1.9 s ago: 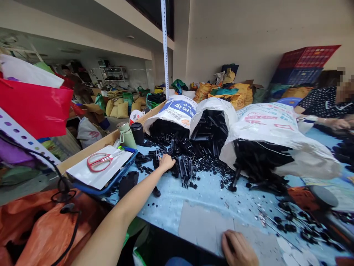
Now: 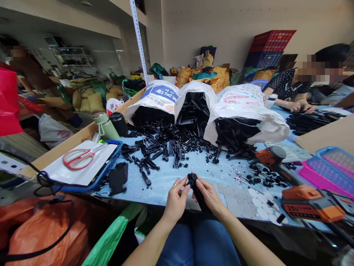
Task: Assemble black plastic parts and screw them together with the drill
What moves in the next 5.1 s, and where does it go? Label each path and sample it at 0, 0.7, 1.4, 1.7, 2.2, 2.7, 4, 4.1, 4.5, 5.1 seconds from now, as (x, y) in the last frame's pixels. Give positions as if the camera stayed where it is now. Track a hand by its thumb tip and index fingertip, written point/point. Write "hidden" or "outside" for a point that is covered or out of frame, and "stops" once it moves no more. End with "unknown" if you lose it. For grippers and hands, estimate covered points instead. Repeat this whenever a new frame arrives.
black plastic channel bar: (199, 195) (193, 184) (193, 195) (193, 194) (184, 191) (183, 192) (195, 189) (195, 189) (197, 190) (199, 190)
black ball-tipped plastic arm: (185, 185) (188, 183) (183, 196) (187, 196) (194, 198) (193, 196) (191, 197) (191, 197) (191, 197) (196, 198)
long black forked plastic arm: (217, 154) (217, 154) (217, 154) (220, 146) (204, 202) (204, 200) (218, 198) (218, 198) (218, 198) (215, 200)
left hand: (189, 185)/(190, 177) (186, 184)/(188, 172) (185, 193)/(185, 178) (193, 195)/(200, 191) (195, 196)/(199, 190) (201, 209)/(196, 190) (180, 180)/(178, 179) (181, 180)/(179, 179) (184, 187)/(186, 183) (202, 197)/(199, 184)
right hand: (197, 181)/(192, 173) (193, 188)/(192, 171) (205, 162)/(205, 158) (217, 150)/(224, 143) (209, 209)/(212, 205) (210, 203)/(210, 200) (208, 164)/(207, 161) (210, 168)/(209, 166) (213, 187)/(212, 186) (215, 204)/(216, 193)

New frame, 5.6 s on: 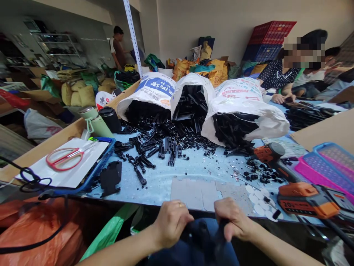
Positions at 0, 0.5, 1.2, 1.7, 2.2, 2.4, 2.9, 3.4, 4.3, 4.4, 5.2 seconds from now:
black plastic channel bar: (195, 232) (187, 193) (187, 159) (182, 160) stops
black ball-tipped plastic arm: (191, 236) (185, 197) hidden hidden hidden hidden hidden hidden hidden hidden hidden
long black forked plastic arm: (220, 238) (191, 197) hidden hidden hidden hidden hidden hidden hidden hidden hidden
black plastic channel bar: hidden hidden (197, 131) (196, 159) (195, 187) (194, 188) (197, 188) (200, 187) (184, 181) (184, 180) (181, 190)
black ball-tipped plastic arm: hidden hidden hidden (145, 148) (182, 179) (182, 181) (175, 169) (185, 180) (180, 182) (180, 182) (171, 196)
left hand: (190, 214)/(188, 224) (184, 205)/(184, 185) (181, 152)/(178, 148) (149, 154)/(152, 149) (181, 181)/(183, 173) (185, 181)/(185, 170) (178, 172)/(179, 162) (188, 183)/(191, 173) (180, 181)/(182, 171) (177, 181)/(179, 172) (171, 180)/(167, 169)
right hand: (224, 233)/(221, 224) (177, 176)/(174, 171) (192, 130)/(195, 129) (198, 169)/(197, 160) (194, 175)/(189, 170) (194, 175)/(188, 170) (184, 213)/(175, 199) (194, 185)/(191, 169) (185, 187)/(184, 171) (183, 185)/(181, 170) (180, 157)/(180, 158)

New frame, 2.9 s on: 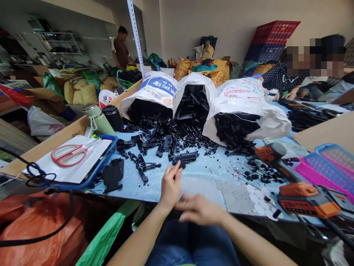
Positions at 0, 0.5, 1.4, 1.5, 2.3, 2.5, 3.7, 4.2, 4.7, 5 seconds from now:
black plastic channel bar: (200, 185) (203, 185) (187, 178) (187, 177) (184, 187) (184, 187) (187, 189) stops
black ball-tipped plastic arm: (178, 166) (188, 178) (183, 179) (182, 180) (174, 193) hidden hidden hidden hidden (197, 194)
long black forked plastic arm: hidden hidden hidden hidden hidden hidden hidden (235, 133) (222, 183) (223, 193)
left hand: (181, 169)/(182, 160) (190, 180)/(193, 171) (182, 178)/(185, 169) (180, 178)/(181, 169) (173, 177)/(170, 166) (183, 175)/(182, 165) (189, 190)/(197, 189) (192, 189)/(198, 184) (197, 191)/(201, 185) (207, 205)/(202, 187)
right hand: (187, 210)/(178, 195) (197, 183)/(194, 167) (187, 184)/(186, 168) (186, 182)/(184, 168) (183, 156)/(183, 157) (186, 170)/(186, 171) outside (229, 135)/(231, 133) (219, 185)/(219, 181) (212, 203)/(216, 200)

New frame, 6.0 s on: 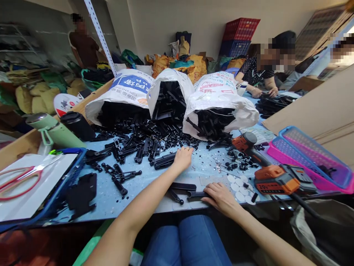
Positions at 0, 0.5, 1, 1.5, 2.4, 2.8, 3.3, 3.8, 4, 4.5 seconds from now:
black plastic channel bar: (183, 187) (183, 187) (180, 187) (182, 188) (174, 188) (176, 188) (191, 224) (176, 185) (170, 167) (159, 161)
long black forked plastic arm: (200, 196) (205, 198) (205, 198) (205, 198) (205, 198) (205, 198) (207, 229) (178, 187) (169, 169) hidden
left hand: (191, 158)/(193, 155) (176, 168)/(178, 166) (163, 182)/(168, 182) (179, 191)/(180, 179) (181, 198)/(178, 197) unknown
right hand: (203, 200)/(204, 195) (224, 164)/(224, 162) (202, 185)/(198, 186) (192, 187)/(193, 185) (181, 195)/(175, 181) (172, 197)/(166, 185) (214, 215)/(215, 214) (177, 150)/(176, 148) (175, 132)/(175, 131) (179, 135)/(180, 135)

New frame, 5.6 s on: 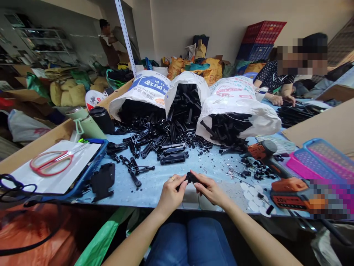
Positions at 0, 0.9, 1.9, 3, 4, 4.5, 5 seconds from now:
black plastic channel bar: (195, 180) (181, 175) (182, 190) (177, 192) (191, 187) stops
black ball-tipped plastic arm: (184, 182) (178, 180) (177, 203) (186, 198) stops
long black forked plastic arm: hidden hidden (219, 156) (198, 202) (217, 200) stops
left hand: (187, 182)/(189, 176) (179, 178)/(176, 168) (180, 192)/(184, 185) (199, 216)/(191, 190) (205, 154)/(206, 153) (173, 180)/(172, 179) (177, 188)/(180, 182)
right hand: (195, 185)/(190, 172) (188, 170)/(184, 160) (226, 162)/(221, 162) (203, 206)/(208, 202) (217, 167)/(215, 165) (211, 159)/(209, 157) (206, 187)/(204, 189)

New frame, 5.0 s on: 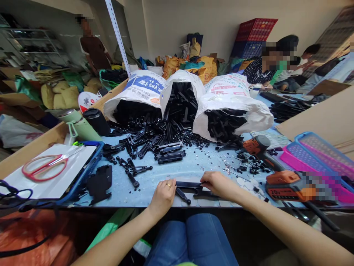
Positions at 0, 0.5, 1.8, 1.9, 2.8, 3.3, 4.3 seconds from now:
black plastic channel bar: (170, 159) (170, 159) (164, 169) (164, 167) (167, 157) stops
black plastic channel bar: (189, 185) (188, 188) (176, 177) (176, 177) (164, 167) stops
black ball-tipped plastic arm: (183, 196) (194, 195) hidden hidden hidden hidden hidden
black plastic channel bar: hidden hidden hidden hidden (191, 149) (181, 186) (181, 182)
black ball-tipped plastic arm: hidden hidden hidden hidden (138, 163) (147, 176) (175, 180)
left hand: (175, 185)/(178, 180) (204, 204)/(199, 186) (182, 187)/(182, 172) (175, 182)/(180, 169) (142, 164)/(139, 163) (150, 175)/(151, 168) (173, 178)/(176, 167)
right hand: (203, 184)/(201, 185) (207, 199)/(201, 185) (165, 161)/(167, 153) (165, 159)/(167, 153) (195, 153)/(193, 153) (174, 202)/(167, 183) (185, 184)/(181, 169)

